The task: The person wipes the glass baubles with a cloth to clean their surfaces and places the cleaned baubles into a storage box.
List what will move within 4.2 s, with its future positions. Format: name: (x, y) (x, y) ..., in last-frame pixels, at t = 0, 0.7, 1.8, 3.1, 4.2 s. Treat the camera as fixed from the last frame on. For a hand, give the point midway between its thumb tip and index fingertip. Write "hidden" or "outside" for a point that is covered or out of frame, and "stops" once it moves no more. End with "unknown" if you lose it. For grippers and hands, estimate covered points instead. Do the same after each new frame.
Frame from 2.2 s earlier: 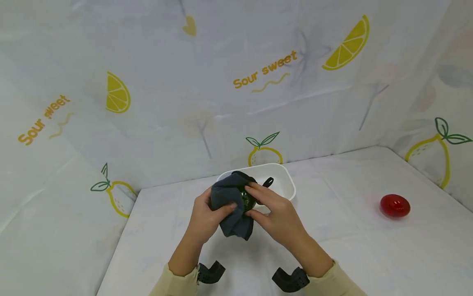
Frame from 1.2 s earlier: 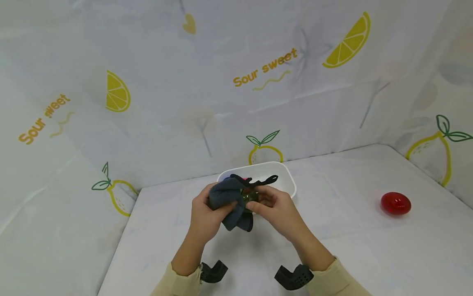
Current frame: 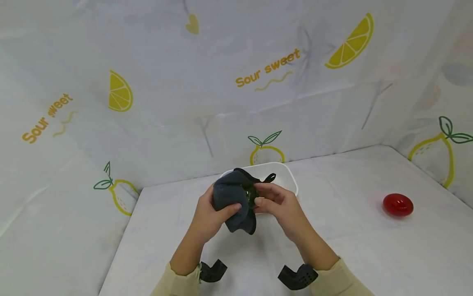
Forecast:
dark grey cleaning cloth: (233, 199) (237, 203) (233, 200) (230, 208) (228, 204)
right hand: (259, 194) (257, 196) (255, 197) (256, 203) (254, 201)

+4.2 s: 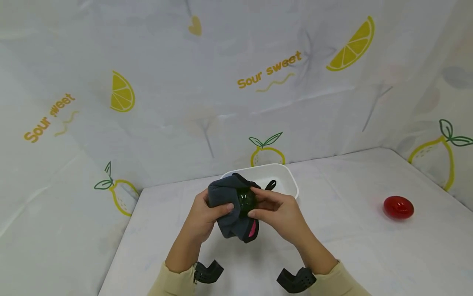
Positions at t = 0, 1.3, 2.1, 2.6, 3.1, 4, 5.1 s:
dark grey cleaning cloth: (229, 205) (238, 204) (225, 197) (194, 193) (201, 212) (204, 211) (196, 184)
green glass bauble: (247, 200) (255, 200) (242, 201) (251, 187) (254, 184) (252, 181) (252, 181)
red glass bauble: (398, 207) (398, 207) (398, 207) (398, 207) (398, 207) (398, 207) (384, 207)
left hand: (239, 198) (248, 199) (232, 188) (202, 191) (215, 214) (217, 215) (202, 183)
right hand: (255, 202) (260, 198) (252, 206) (258, 189) (262, 185) (321, 174) (387, 208)

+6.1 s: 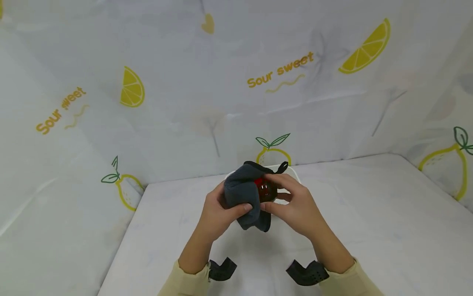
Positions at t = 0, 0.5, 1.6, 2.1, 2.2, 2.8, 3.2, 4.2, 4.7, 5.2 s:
dark grey cleaning cloth: (243, 193) (240, 197) (248, 201) (247, 204) (248, 205) (244, 201) (245, 203) (242, 204) (241, 203) (248, 205)
red glass bauble: (265, 189) (258, 191) (265, 196) (266, 197) (267, 198) (262, 195) (264, 197) (261, 198) (260, 199) (266, 202)
right hand: (269, 191) (266, 192) (272, 197) (271, 203) (271, 204) (267, 199) (268, 201) (272, 199) (269, 200) (268, 200)

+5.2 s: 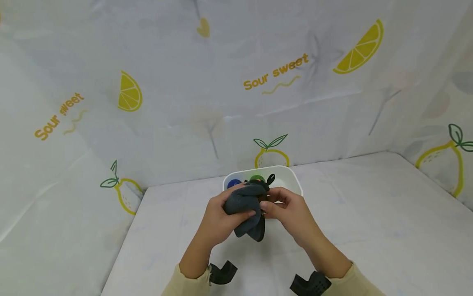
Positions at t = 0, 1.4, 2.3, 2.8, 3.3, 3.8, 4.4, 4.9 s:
right hand: (266, 201) (268, 195) (268, 194) (266, 197) (268, 200) (266, 202) (266, 207) (271, 213)

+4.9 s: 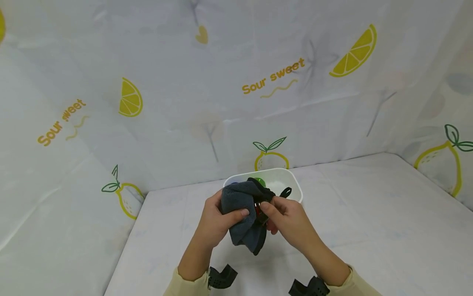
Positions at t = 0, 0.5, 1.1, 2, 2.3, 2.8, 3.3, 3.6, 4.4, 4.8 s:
red glass bauble: (261, 208) (259, 200) (257, 198) (260, 199) (262, 202) (258, 199) (263, 206) (263, 206) (261, 201) (259, 198)
right hand: (270, 214) (266, 203) (271, 194) (268, 198) (271, 195) (263, 205) (271, 210) (272, 213) (266, 204) (265, 200)

